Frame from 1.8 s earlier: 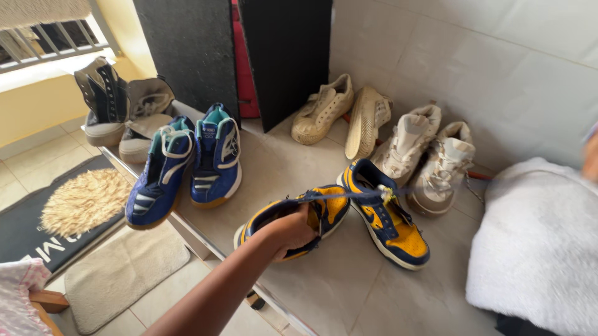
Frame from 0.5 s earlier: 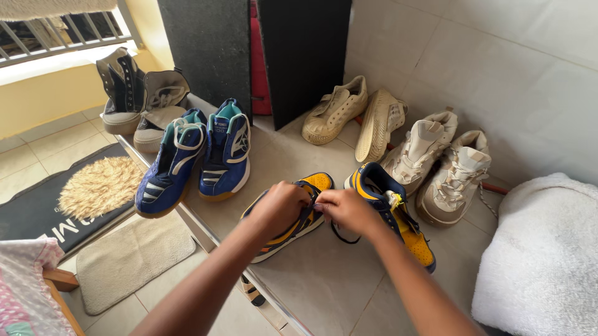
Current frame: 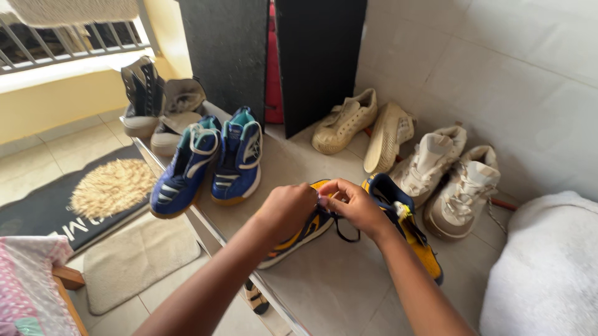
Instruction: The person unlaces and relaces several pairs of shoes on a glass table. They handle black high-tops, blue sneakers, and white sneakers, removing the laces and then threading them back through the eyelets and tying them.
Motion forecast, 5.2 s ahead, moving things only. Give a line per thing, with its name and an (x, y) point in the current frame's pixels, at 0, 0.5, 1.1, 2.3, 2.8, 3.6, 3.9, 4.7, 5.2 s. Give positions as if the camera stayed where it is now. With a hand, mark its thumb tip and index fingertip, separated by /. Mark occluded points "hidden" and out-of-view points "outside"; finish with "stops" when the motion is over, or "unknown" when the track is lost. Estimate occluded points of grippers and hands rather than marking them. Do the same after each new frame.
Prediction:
yellow and navy sneaker: (299, 229) (294, 223) (293, 223) (293, 214) (294, 230) (306, 220) (305, 220) (302, 228) (304, 225)
navy shoelace: (340, 222) (320, 186) (306, 185) (282, 148) (323, 183) (312, 190) (311, 190) (312, 194) (294, 201)
left hand: (307, 206)/(306, 205) (290, 195)/(290, 192) (290, 190)/(287, 190) outside/(254, 2) (345, 131)/(344, 129) (310, 209)/(317, 200) (312, 209)/(318, 202) (303, 211)/(307, 212) (247, 187)/(251, 188)
right hand: (319, 204)/(318, 201) (322, 157)/(316, 159) (297, 194)/(301, 195) (313, 216)/(328, 205) (346, 155)/(336, 153) (332, 201)/(326, 198) (335, 201)/(326, 198) (310, 222)/(320, 193) (319, 217)/(328, 198)

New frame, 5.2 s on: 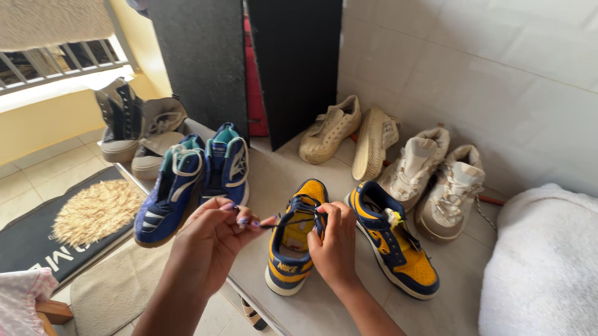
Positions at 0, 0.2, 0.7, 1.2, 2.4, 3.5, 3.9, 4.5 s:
yellow and navy sneaker: (297, 237) (291, 247) (285, 235) (282, 229) (286, 237) (291, 239) (296, 225) (299, 229)
navy shoelace: (285, 215) (283, 209) (280, 198) (273, 201) (289, 200) (298, 186) (303, 198) (312, 204)
left hand: (237, 204)/(240, 205) (282, 200)/(281, 193) (271, 207)/(272, 207) (262, 201)/(269, 205) (275, 202)/(281, 205) (286, 187)/(270, 159) (301, 223)/(287, 214) (299, 215)/(310, 213)
right hand: (312, 227)/(319, 208) (297, 214)/(294, 203) (277, 199)/(285, 199) (276, 203)/(279, 200) (285, 212)/(286, 211) (299, 153)/(290, 158) (321, 162)/(313, 161) (325, 215)/(321, 214)

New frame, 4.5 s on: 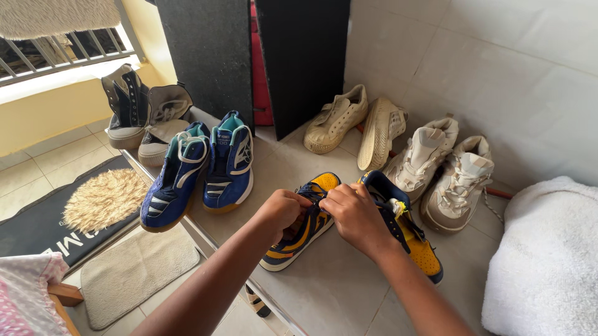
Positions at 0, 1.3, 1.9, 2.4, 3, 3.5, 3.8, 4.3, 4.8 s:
yellow and navy sneaker: (301, 222) (292, 239) (288, 234) (286, 234) (287, 231) (291, 235) (290, 221) (292, 238) (303, 203)
navy shoelace: (314, 196) (299, 218) (295, 208) (286, 207) (284, 206) (294, 206) (292, 189) (302, 232) (308, 199)
left hand: (301, 207)/(312, 205) (294, 199)/(297, 194) (275, 197)/(275, 198) (279, 200)/(279, 205) (273, 196)/(281, 202) (271, 196)/(268, 197) (283, 204)/(272, 183) (278, 206)/(298, 200) (291, 214)/(270, 185)
right hand: (328, 208)/(323, 207) (303, 213)/(296, 215) (294, 209)/(293, 208) (286, 208)/(288, 210) (279, 209)/(285, 205) (287, 233)/(311, 189) (309, 225)/(320, 222) (301, 243)/(320, 197) (285, 240)/(325, 196)

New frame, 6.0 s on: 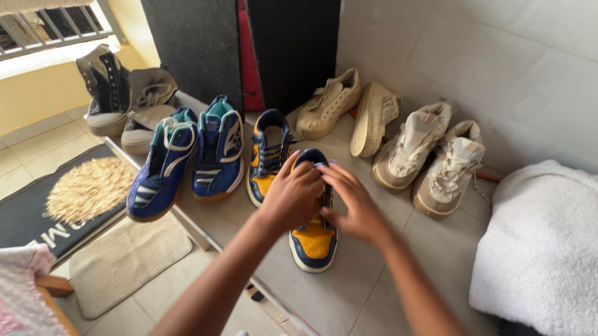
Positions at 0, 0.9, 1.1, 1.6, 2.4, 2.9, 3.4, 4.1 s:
navy shoelace: (330, 210) (369, 223) (398, 223) (348, 215) (304, 200) (316, 197) (302, 194) (297, 269)
left hand: (315, 200)/(315, 186) (304, 188)/(310, 183) (331, 187)/(327, 180) (269, 133)/(279, 144) (302, 206)/(303, 186) (297, 211)/(308, 214) (296, 215)/(291, 199) (291, 233)/(289, 233)
right hand: (319, 210)/(325, 173) (451, 183)/(445, 201) (489, 167)/(471, 176) (377, 234)/(374, 245) (309, 185)/(306, 183) (351, 173)/(348, 174) (297, 208)/(298, 213) (308, 234)/(304, 225)

